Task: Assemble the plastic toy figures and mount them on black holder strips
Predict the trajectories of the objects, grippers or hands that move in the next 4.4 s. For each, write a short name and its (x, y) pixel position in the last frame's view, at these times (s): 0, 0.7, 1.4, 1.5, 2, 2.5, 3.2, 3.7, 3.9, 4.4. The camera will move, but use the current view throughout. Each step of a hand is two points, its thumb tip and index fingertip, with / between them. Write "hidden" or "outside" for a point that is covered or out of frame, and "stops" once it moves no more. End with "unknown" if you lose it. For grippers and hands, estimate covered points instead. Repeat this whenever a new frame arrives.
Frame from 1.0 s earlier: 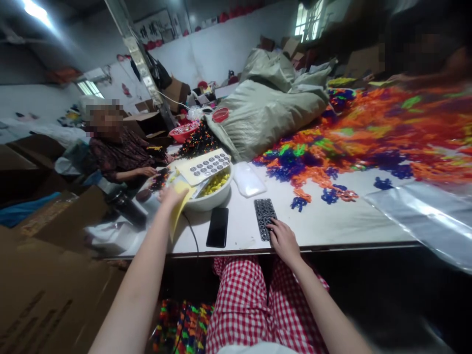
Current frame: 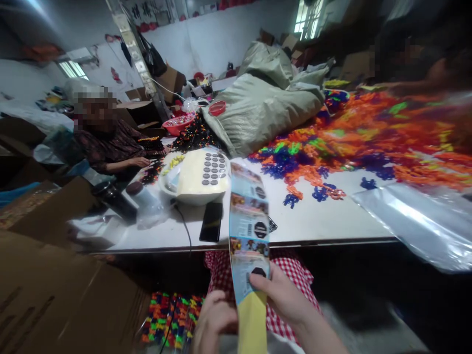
yellow backing strip of printed labels: (250, 270) (283, 272) (268, 276) (269, 269) (262, 183) (223, 178) (183, 172) stops
light blue printed label: (250, 267) (288, 251) (274, 259) (275, 256) (358, 238) (293, 237) (238, 236) (240, 237) (250, 234) (259, 219)
left hand: (224, 307)/(225, 295) (279, 275)/(278, 266) (269, 278)/(275, 291) (269, 277)/(276, 291) (226, 174)/(231, 172) unknown
right hand: (252, 277)/(241, 264) (298, 259)/(312, 232) (280, 272)/(273, 273) (282, 272)/(275, 274) (398, 248)/(394, 248) unknown

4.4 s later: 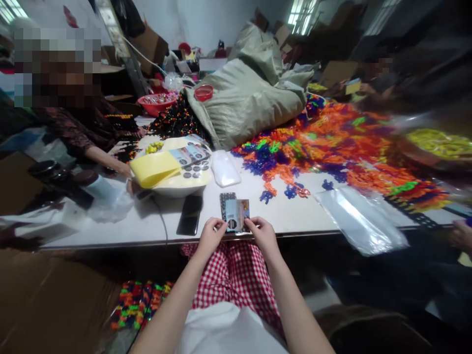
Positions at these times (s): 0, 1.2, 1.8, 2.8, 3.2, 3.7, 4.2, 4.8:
right hand: (246, 218)/(247, 225) (241, 212)/(242, 211) (242, 213)/(244, 218) (241, 223)/(244, 230) stops

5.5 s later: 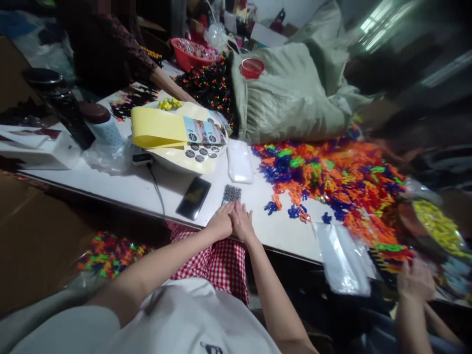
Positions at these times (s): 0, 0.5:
left hand: (234, 218)/(237, 204) (215, 201)/(216, 191)
right hand: (234, 209)/(237, 199) (217, 204)/(221, 192)

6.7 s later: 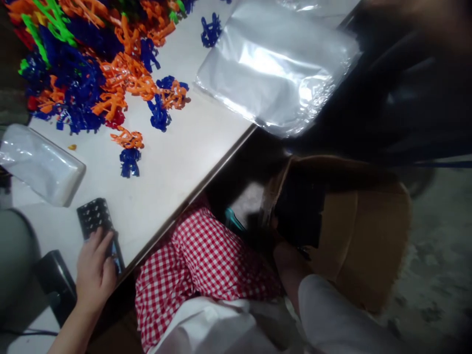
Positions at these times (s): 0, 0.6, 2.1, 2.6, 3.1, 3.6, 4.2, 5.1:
black holder strip: hidden hidden (118, 241) (123, 241) (114, 227) (58, 338) (96, 243) (99, 233)
black holder strip: hidden hidden (105, 191) (153, 202) (136, 200) (132, 198) (135, 194) (135, 194)
left hand: (112, 256)/(110, 231) (113, 256)/(109, 232) (102, 257)/(97, 236) (105, 256)/(93, 237) (153, 251)/(130, 230) outside (98, 269)/(84, 252) outside

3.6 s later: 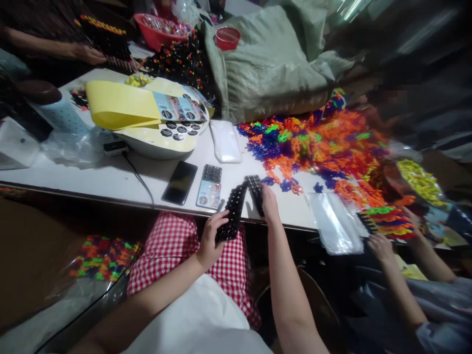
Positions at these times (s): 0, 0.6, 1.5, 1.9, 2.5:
yellow backing strip of printed labels: (144, 105) (144, 105) (151, 107) (155, 110) (164, 139)
black holder strip: (233, 211) (237, 191) stops
light blue printed label: hidden hidden (171, 98) (176, 105) (191, 136)
left hand: (226, 232)/(230, 220) (221, 199)/(217, 185) (177, 122)/(177, 116) (164, 121)/(165, 115) (184, 160)/(186, 148)
right hand: (265, 190)/(259, 182) (231, 201)/(240, 186) (230, 191)/(237, 181) (236, 189)/(238, 183) (190, 150)/(190, 150)

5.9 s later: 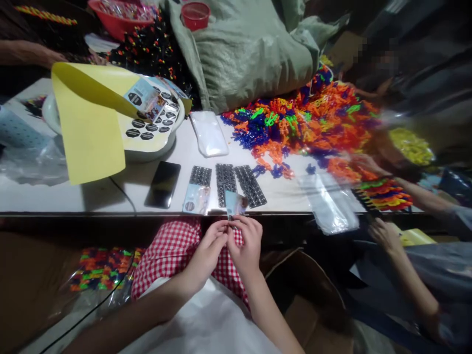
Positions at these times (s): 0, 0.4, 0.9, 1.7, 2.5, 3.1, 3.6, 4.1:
light blue printed label: (235, 204) (228, 202) (235, 194) (230, 189) (228, 191) (228, 192) (229, 192) (224, 190)
left hand: (227, 230)/(228, 221) (211, 219)/(215, 215) (218, 201)/(220, 203) (224, 198)/(219, 203) (223, 200)/(218, 204) (222, 201)/(218, 203) (222, 197)/(218, 200) (230, 223)/(229, 203)
right hand: (230, 230)/(228, 223) (241, 208)/(241, 209) (250, 196)/(250, 200) (237, 192)/(241, 195) (236, 193)/(240, 196) (236, 195)/(240, 197) (239, 195)/(248, 186) (226, 192)/(224, 182)

